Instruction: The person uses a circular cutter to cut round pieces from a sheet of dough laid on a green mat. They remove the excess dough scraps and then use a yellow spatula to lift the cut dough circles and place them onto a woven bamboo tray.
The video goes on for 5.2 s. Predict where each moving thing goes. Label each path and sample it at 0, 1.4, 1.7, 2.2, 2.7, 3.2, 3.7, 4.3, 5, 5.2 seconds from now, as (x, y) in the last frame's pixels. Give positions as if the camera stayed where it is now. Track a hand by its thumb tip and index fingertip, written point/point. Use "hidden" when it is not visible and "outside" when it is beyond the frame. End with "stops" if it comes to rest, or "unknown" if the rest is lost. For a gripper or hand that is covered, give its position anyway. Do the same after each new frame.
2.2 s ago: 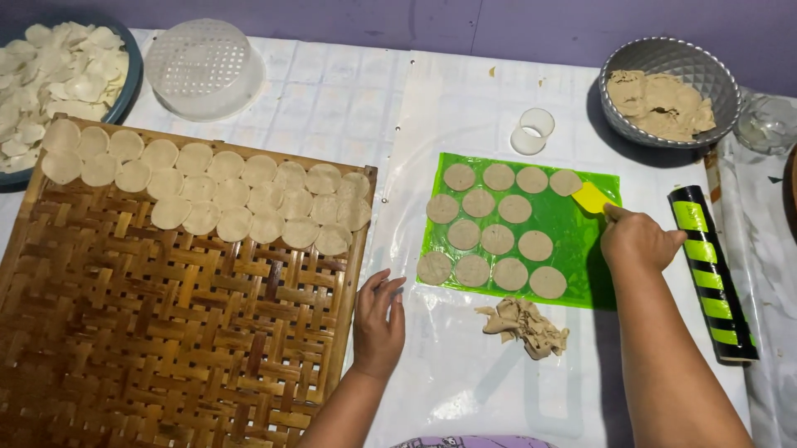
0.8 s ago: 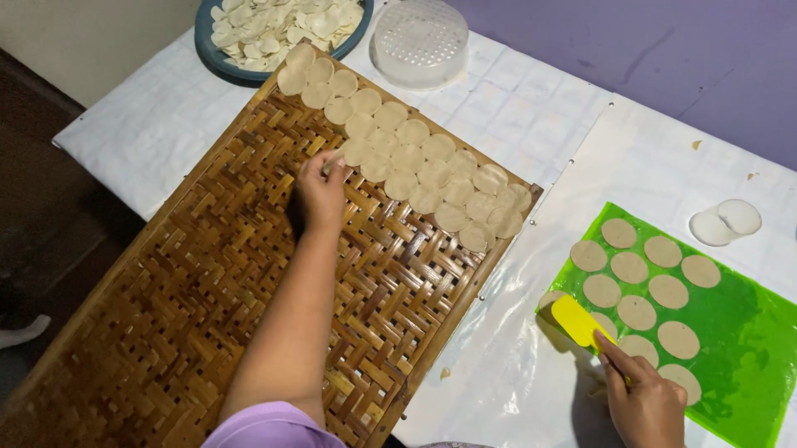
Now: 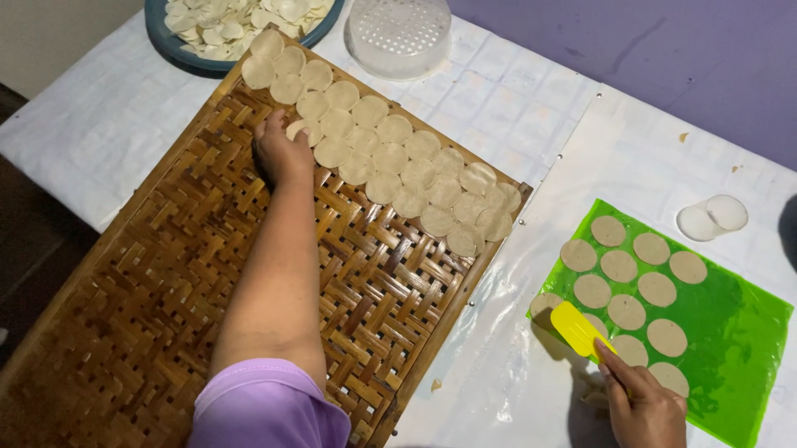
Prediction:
yellow spatula: (577, 330) (632, 310) (543, 315) (534, 315) (534, 313) (584, 316) (709, 315) (714, 292) (509, 319) (496, 342)
round dough piece: (658, 289) (598, 283) (509, 291) (279, 138) (275, 116) (267, 118) stops
round dough piece: (689, 266) (689, 266) (689, 266) (689, 266) (689, 266) (689, 266) (689, 266) (696, 264) (443, 234) (312, 167)
left hand: (306, 132)/(290, 117) (519, 295)/(532, 295) (498, 288)/(500, 283) (285, 141)/(281, 136) (270, 116)/(265, 113) (285, 120)/(237, 98) (505, 304)/(491, 261) (508, 299)/(495, 259) (432, 236)/(436, 229) (306, 165)/(306, 157)
right hand: (605, 373)/(601, 344) (650, 359)/(646, 326) (570, 360)/(561, 326) (562, 356)/(555, 326) (561, 357)/(556, 325) (608, 366)/(604, 331) (744, 360)/(722, 336) (717, 330)/(723, 311) (539, 363)/(529, 330) (517, 378)/(516, 353)

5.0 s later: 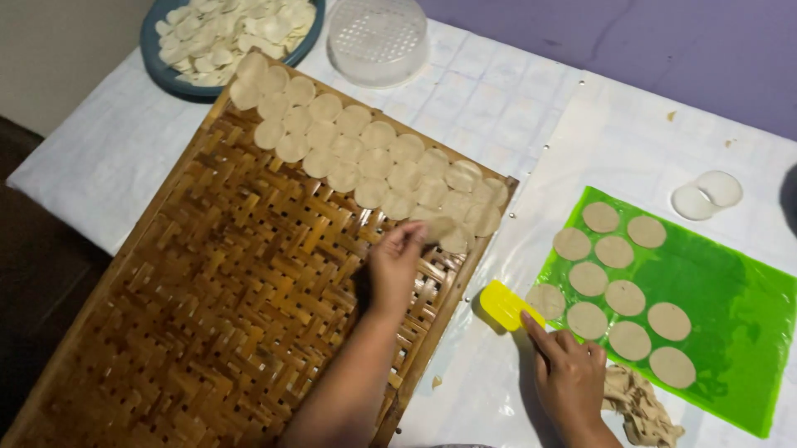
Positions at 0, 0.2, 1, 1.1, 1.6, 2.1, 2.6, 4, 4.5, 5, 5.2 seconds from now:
yellow spatula: (506, 306) (496, 331) (498, 339) (496, 337) (490, 324) (718, 367) (703, 357) hidden hidden (492, 329) (493, 329)
round dough piece: (436, 229) (307, 175) (242, 121) (243, 124) (235, 116) stops
round dough piece: (669, 321) (669, 321) (669, 321) (669, 321) (669, 321) (669, 321) (669, 321) (230, 148) (232, 93) (201, 101) (207, 107)
left hand: (423, 231)/(427, 224) (301, 173)/(301, 166) (225, 115)/(227, 113) (221, 118)/(220, 116) (406, 221)/(390, 193) (513, 344)/(511, 310) (513, 347)/(509, 316) (230, 147)/(227, 143) (218, 88)/(215, 86) (246, 124)/(206, 102) (384, 214)/(361, 181)
right hand: (537, 348)/(525, 316) (518, 365)/(515, 340) (524, 359)/(517, 335) (521, 360)/(516, 337) (513, 359)/(508, 331) (746, 413)/(740, 392) (744, 400)/(730, 376) unknown

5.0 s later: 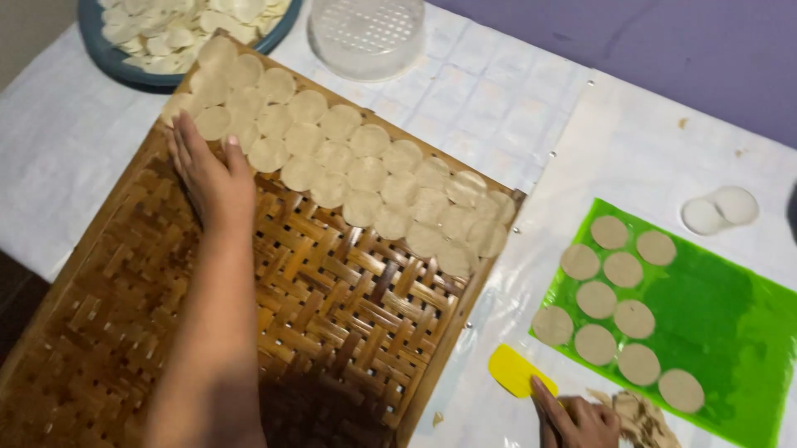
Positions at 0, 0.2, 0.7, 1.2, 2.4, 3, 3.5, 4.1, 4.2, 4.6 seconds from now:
yellow spatula: (517, 372) (522, 377) outside (757, 435) (587, 432) (638, 434) (706, 422) (673, 413) (659, 425) (629, 414)
round dough piece: (681, 391) (681, 391) (681, 391) (681, 391) (474, 309) (465, 298) (476, 309) stops
round dough piece: (639, 365) (639, 365) (639, 365) (639, 365) (639, 365) (639, 365) (639, 365) (622, 372) (603, 384) (500, 317)
left hand: (237, 142)/(187, 114) (408, 259)/(382, 220) (564, 417)/(559, 373) (574, 425)/(566, 381) (481, 320)/(480, 304) (469, 307)/(453, 274) (526, 350)/(517, 318) (581, 367)/(590, 370) (585, 373)/(597, 382) (516, 335)/(518, 327)
right hand: (544, 411)/(539, 386) (558, 421)/(552, 390) outside outside outside outside outside/(729, 445) outside/(705, 438) outside/(692, 444) outside/(655, 431)

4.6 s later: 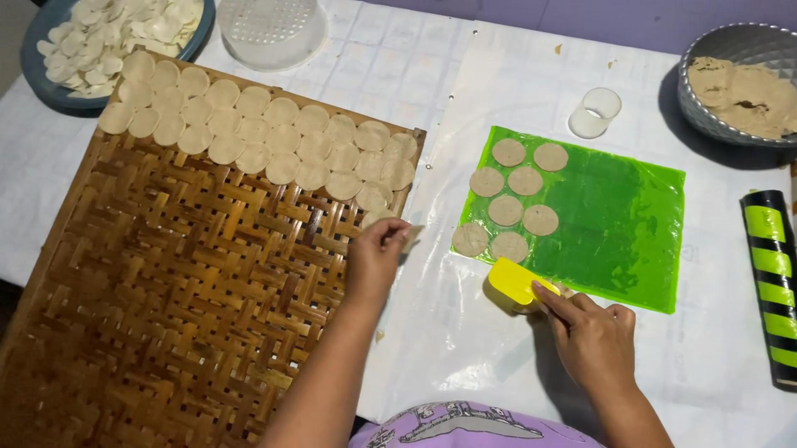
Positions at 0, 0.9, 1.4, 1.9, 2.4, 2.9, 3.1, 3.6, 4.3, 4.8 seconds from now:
yellow spatula: (517, 283) (582, 263) (572, 236) (512, 253) (504, 257) (505, 256) (514, 252) (581, 192) (521, 218) (479, 288)
round dough piece: (410, 235) (346, 213) stops
round dough piece: (540, 220) (540, 220) (540, 220) (475, 243) (328, 201) (305, 201) (314, 204) stops
round dough piece: (550, 157) (550, 157) (550, 157) (550, 157) (550, 157) (550, 157) (550, 157) (550, 157) (488, 206) (425, 272)
left hand: (409, 235)/(411, 230) (327, 204)/(318, 189) (425, 235)/(425, 220) (463, 237)/(479, 243) (337, 205)/(330, 197) (310, 206)/(298, 197) (312, 205)/(284, 185) (398, 243)/(380, 222) (439, 254)/(460, 253) (411, 266)/(413, 257)
right hand: (549, 316)/(537, 289) (611, 292)/(598, 272) (597, 263)/(589, 248) (545, 284)/(530, 258) (538, 293)/(523, 267) (536, 291)/(526, 267) (544, 286)/(535, 262) (612, 208)/(599, 201) (550, 244)/(540, 222) (516, 318)/(500, 291)

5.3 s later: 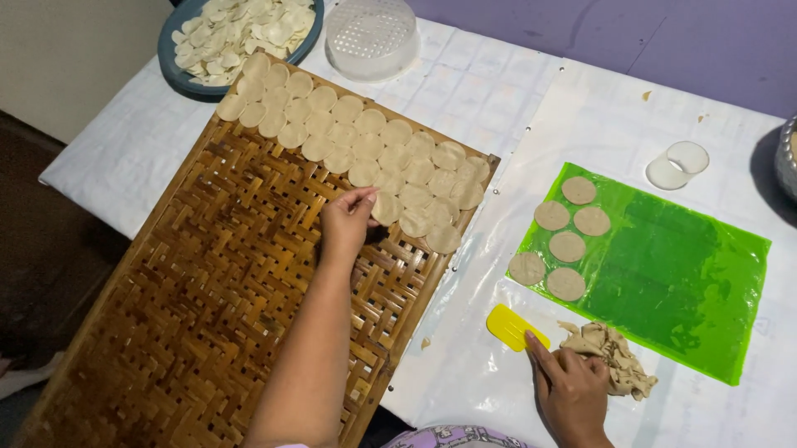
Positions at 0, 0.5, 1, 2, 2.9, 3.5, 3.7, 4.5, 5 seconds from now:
yellow spatula: (512, 329) (512, 328) (511, 329) (616, 248) (511, 280) (488, 306) (487, 306) (600, 220) (584, 193)
round dough piece: (592, 221) (592, 221) (592, 221) (592, 221) (476, 271) (348, 189) (342, 181) (331, 177) (332, 181)
round dough piece: (579, 190) (579, 190) (579, 190) (579, 190) (579, 190) (579, 190) (579, 190) (579, 190) (563, 182)
left hand: (372, 197)/(375, 191) (349, 198)/(337, 180) (358, 189)/(345, 169) (452, 272)/(443, 239) (467, 261)/(474, 260) (343, 190)/(344, 184) (339, 179)/(339, 175) (331, 176)/(315, 157) (437, 218)/(436, 206)
right hand: (533, 360)/(527, 335) (533, 359)/(528, 335) (532, 359)/(528, 334) (652, 271)/(638, 258) (540, 311)/(527, 285) (519, 336)/(506, 307) (521, 337)/(506, 307) (630, 240)/(621, 228) (600, 221)/(599, 204)

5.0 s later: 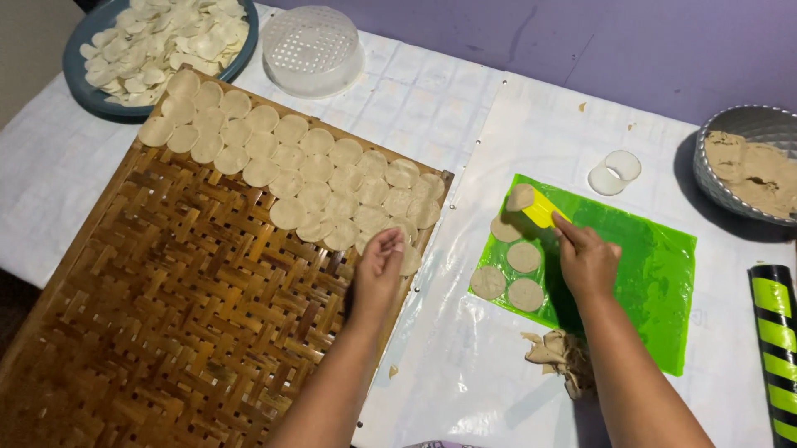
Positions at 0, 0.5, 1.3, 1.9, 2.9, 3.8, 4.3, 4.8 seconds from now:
yellow spatula: (539, 208) (452, 284) (473, 298) (538, 252) (480, 268) (461, 313) (458, 311) (550, 277)
round dough piece: (519, 198) (419, 277) (267, 196) (257, 195) stops
round dough piece: (507, 228) (507, 228) (507, 228) (507, 228) (451, 255) (254, 195) (235, 182) (227, 181)
left hand: (401, 244)/(399, 230) (408, 264)/(409, 261) (258, 188)/(258, 185) (238, 185)/(234, 186) (411, 254)/(437, 265) (239, 188)/(241, 184) (220, 177)/(219, 178) (293, 213)/(292, 207)
right hand: (557, 235)/(554, 219) (479, 311)/(468, 288) (501, 326)/(493, 302) (560, 278)/(556, 261) (515, 287)/(498, 266) (495, 337)/(477, 311) (495, 333)/(477, 307) (582, 298)/(571, 286)

